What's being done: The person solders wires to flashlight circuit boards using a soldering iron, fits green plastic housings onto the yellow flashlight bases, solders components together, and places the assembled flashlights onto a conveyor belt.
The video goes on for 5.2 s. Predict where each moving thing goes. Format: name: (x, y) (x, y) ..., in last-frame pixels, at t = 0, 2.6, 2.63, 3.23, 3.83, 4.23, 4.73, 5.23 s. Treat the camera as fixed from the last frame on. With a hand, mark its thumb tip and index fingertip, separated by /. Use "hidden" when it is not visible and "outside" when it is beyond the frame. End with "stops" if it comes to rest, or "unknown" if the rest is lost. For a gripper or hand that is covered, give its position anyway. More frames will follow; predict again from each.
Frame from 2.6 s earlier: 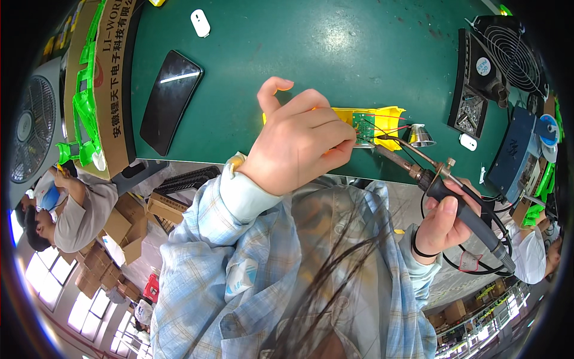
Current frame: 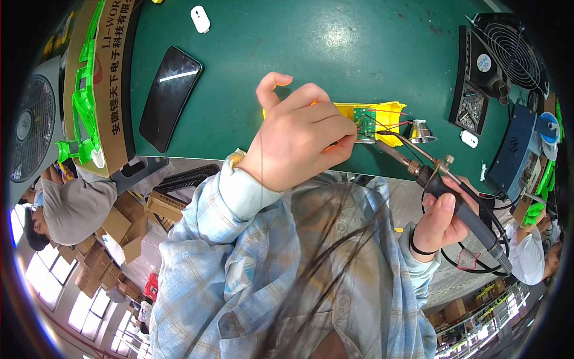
soldering iron with solder feed tube: (443, 189) (422, 306) (421, 307) (419, 308) (418, 268) (432, 249) (517, 114) (498, 48)
green plastic flashlight housing: hidden hidden hidden outside (148, 352) (374, 46) (330, 57) (342, 55)
right hand: (449, 197)/(450, 179) (423, 313)/(428, 305) (423, 316)/(428, 308) (423, 317)/(424, 314) (424, 277)/(424, 270) (443, 266)/(444, 253) (537, 153)/(528, 118) (521, 71)/(505, 43)

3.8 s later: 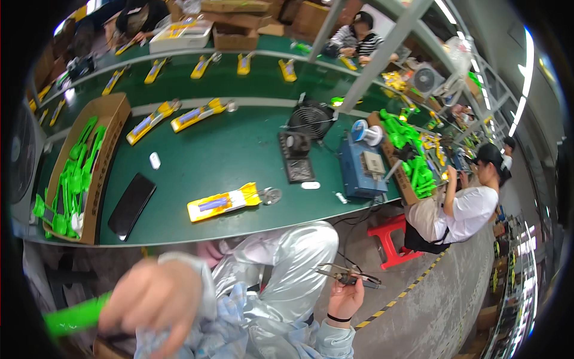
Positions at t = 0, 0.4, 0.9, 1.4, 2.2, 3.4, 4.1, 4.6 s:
soldering iron with solder feed tube: (350, 279) (338, 252) (307, 140) (287, 125) (284, 129) (286, 130) (293, 132) (293, 147)
green plastic flashlight housing: (85, 314) (238, 163) (222, 177) (226, 174) (218, 162) (219, 179) (225, 189) (225, 189)
left hand: (107, 294)/(105, 311) (222, 157)/(226, 155) (195, 174)/(201, 169) (207, 174)/(221, 157) (211, 174)/(212, 151) (241, 189)/(242, 182) (232, 188)/(232, 186) (231, 191)/(231, 185)
right hand: (363, 281)/(356, 275) (357, 252)/(347, 245) (324, 139)/(312, 136) (298, 122)/(289, 119) (293, 125)/(285, 125) (296, 125)/(287, 126) (306, 127)/(296, 127) (303, 142)/(298, 140)

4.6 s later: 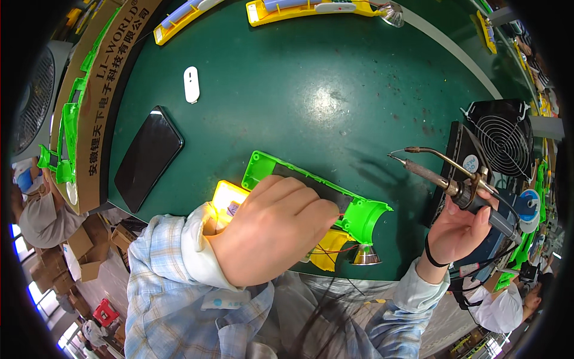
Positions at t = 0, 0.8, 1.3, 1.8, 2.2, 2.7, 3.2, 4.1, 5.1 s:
soldering iron with solder feed tube: (470, 197) (438, 248) (429, 251) (426, 245) (423, 245) stops
left hand: (324, 221)/(329, 214) (317, 216)/(316, 213) (317, 217)/(316, 215) (313, 227)/(314, 216) (316, 217)/(314, 217) (315, 229)/(314, 219) (316, 232)/(314, 220) (313, 219)/(310, 219) (312, 219)/(310, 220)
right hand: (490, 215)/(482, 189) (449, 262)/(454, 240) (430, 272)/(443, 248) (428, 267)/(439, 244) (419, 266)/(434, 238) stops

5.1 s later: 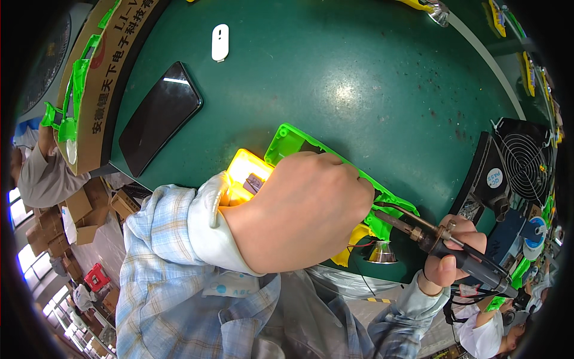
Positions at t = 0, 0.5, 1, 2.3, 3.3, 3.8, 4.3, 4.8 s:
soldering iron with solder feed tube: (441, 247) (442, 248) (441, 247) (442, 248) (467, 244) (475, 228) (477, 221) (487, 187)
left hand: (335, 206)/(333, 207) (335, 206)/(332, 205) (334, 207)/(331, 206) (332, 204)/(329, 205) (345, 285)/(358, 272) (347, 283)/(360, 274) (340, 240)/(350, 243) (303, 172)/(296, 160)
right hand: (439, 268)/(452, 241) (441, 269)/(453, 240) (442, 266)/(451, 243) (445, 267)/(452, 242) (477, 262)/(477, 237) (485, 245)/(486, 225) (477, 222)/(478, 208) (502, 203)/(501, 180)

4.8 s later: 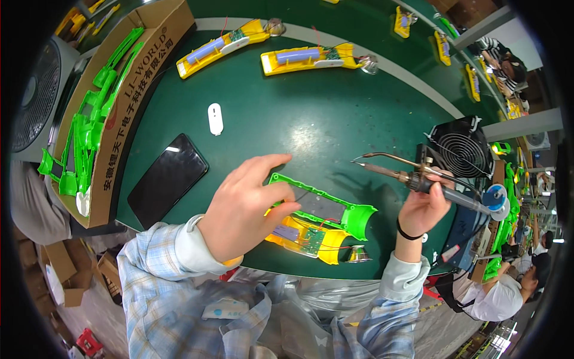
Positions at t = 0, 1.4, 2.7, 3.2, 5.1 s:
soldering iron with solder feed tube: (424, 185) (412, 196) (397, 201) (388, 206) (373, 206)
left hand: (291, 209)/(286, 201) (295, 212)/(300, 201) (284, 203)/(289, 201) (275, 198)/(280, 199) (270, 195)/(280, 194)
right hand: (439, 190)/(434, 176) (425, 199)/(421, 184) (412, 208)/(409, 192) (402, 214)/(398, 198) (383, 217)/(381, 200)

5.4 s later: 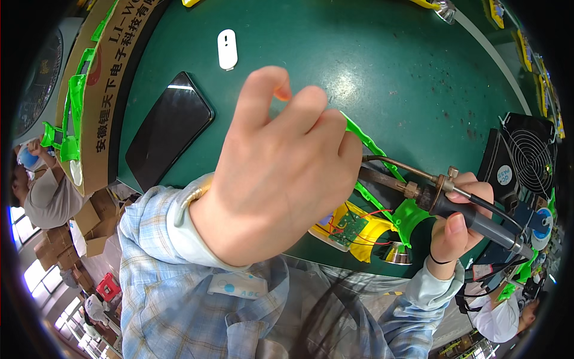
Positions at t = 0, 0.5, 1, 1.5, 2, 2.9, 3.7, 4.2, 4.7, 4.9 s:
soldering iron with solder feed tube: (440, 203) (439, 201) (435, 198) (434, 198) (433, 197) (429, 197) (430, 196) (429, 198) (428, 207) (424, 209)
left hand: (310, 155)/(323, 151) (310, 150)/(320, 146) (310, 153)/(315, 151) (309, 153)/(316, 152) (305, 152)/(308, 154) (307, 148)/(311, 152) (307, 144)/(312, 147) stops
right hand: (452, 225)/(452, 195) (446, 224)/(452, 193) (438, 221)/(446, 189) (440, 218)/(445, 188) (439, 216)/(445, 186) (434, 215)/(440, 186) (433, 211)/(438, 184) (430, 214)/(437, 188) (424, 227)/(438, 195) (420, 230)/(437, 197)

